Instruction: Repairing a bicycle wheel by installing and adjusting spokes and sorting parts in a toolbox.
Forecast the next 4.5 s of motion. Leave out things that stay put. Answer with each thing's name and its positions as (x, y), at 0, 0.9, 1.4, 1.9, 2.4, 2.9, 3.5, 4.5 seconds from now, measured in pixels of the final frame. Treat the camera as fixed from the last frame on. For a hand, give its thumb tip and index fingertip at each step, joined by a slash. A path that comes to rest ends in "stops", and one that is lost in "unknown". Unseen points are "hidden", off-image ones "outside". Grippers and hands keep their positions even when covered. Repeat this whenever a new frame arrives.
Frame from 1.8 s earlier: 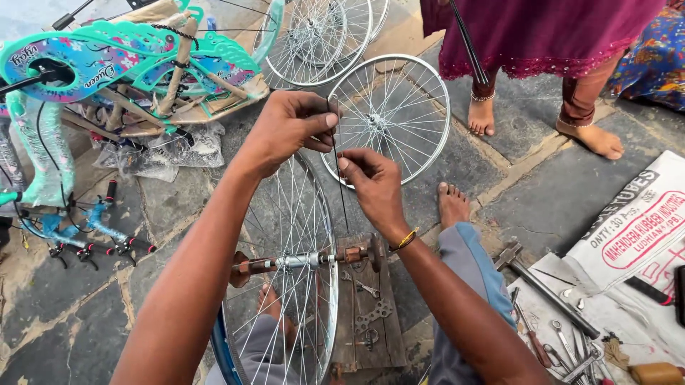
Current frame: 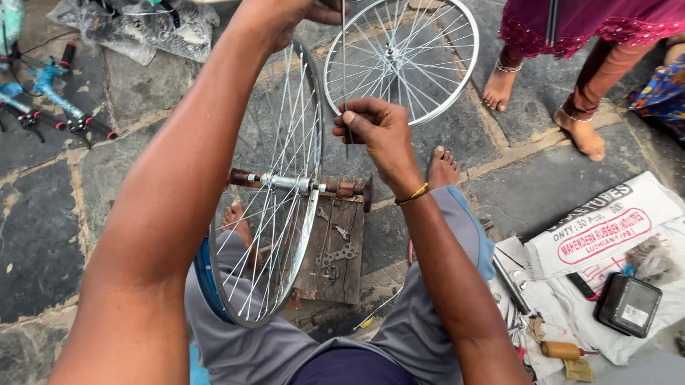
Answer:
single silver spoke: (345, 70) (339, 20) (340, 37) (580, 96) (635, 107) (572, 79) (520, 60) (512, 48)
single black spoke: (345, 70) (337, 16) (339, 34) (478, 70) (617, 106) hidden hidden hidden
bunch of black spokes: (552, 21) (552, 21) (552, 21) (552, 21) (559, 34) outside (512, 56) outside
right hand: (348, 113)/(342, 106) (364, 92)/(360, 86) (362, 102)/(356, 94) (527, 102)/(517, 97) (562, 115)/(555, 107) (556, 89)/(556, 74) (513, 69)/(513, 63) (507, 63)/(502, 40)

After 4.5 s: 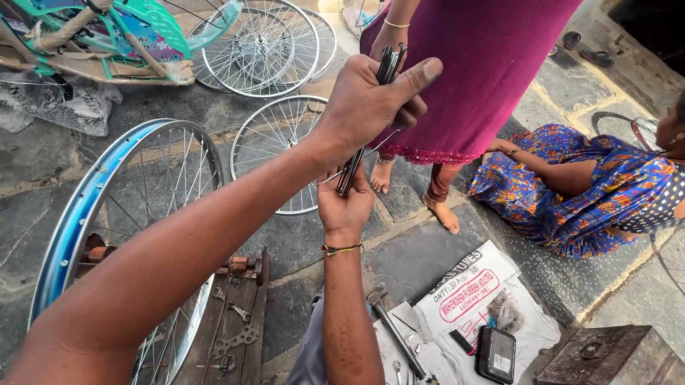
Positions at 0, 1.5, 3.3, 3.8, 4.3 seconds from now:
bunch of black spokes: (369, 123) (342, 139) hidden hidden hidden
left hand: (435, 71)/(415, 110) (359, 78)/(352, 122) unknown
right hand: (362, 163)/(356, 148) (359, 174)/(353, 171) (340, 182)/(332, 185) unknown

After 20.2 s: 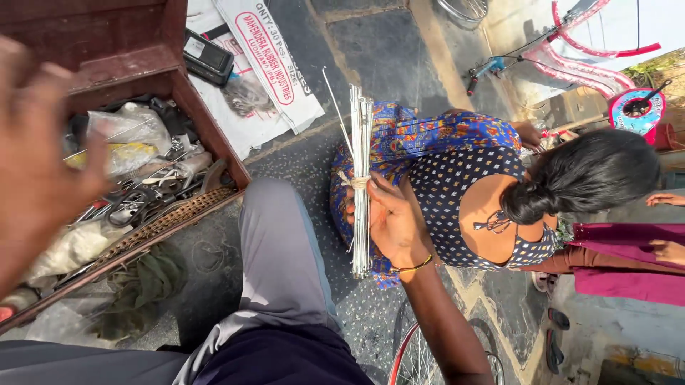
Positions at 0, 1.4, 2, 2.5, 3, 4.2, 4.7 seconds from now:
tied bundle of silver spokes: (361, 182) (351, 196) (357, 195) (352, 192) (340, 189) (324, 192) (324, 192)
right hand: (375, 181)/(353, 177) (353, 213)/(362, 196) (353, 214)/(369, 200) (354, 209)/(368, 193) (373, 135)/(372, 124) (361, 114)/(381, 94) (358, 144)/(363, 138)

